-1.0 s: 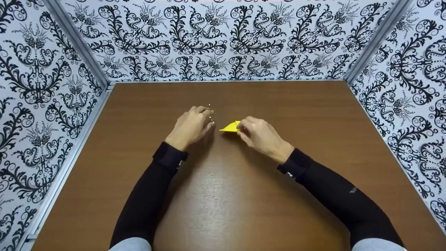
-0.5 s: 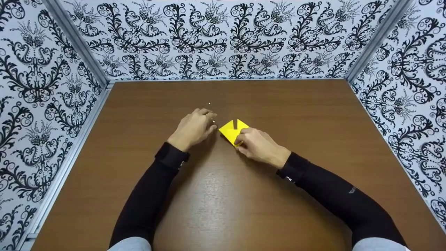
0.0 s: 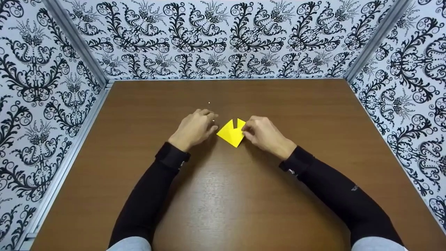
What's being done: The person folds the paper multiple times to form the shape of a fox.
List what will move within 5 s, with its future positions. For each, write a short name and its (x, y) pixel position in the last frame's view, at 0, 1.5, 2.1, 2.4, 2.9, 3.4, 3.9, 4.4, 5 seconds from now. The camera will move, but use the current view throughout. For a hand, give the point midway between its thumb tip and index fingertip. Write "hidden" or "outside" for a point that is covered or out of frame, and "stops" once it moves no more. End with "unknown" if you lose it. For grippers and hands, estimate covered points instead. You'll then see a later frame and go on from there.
left hand: (218, 123) (236, 146) (236, 145) (231, 142) (224, 136) (220, 133) (229, 133) (231, 140) (230, 141)

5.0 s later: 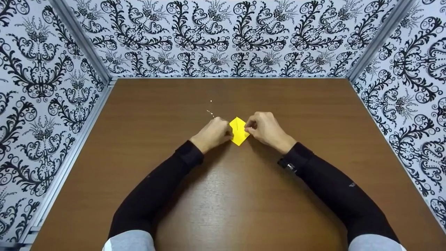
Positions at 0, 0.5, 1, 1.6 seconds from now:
right hand: (246, 131) (239, 144) (239, 145) (250, 133)

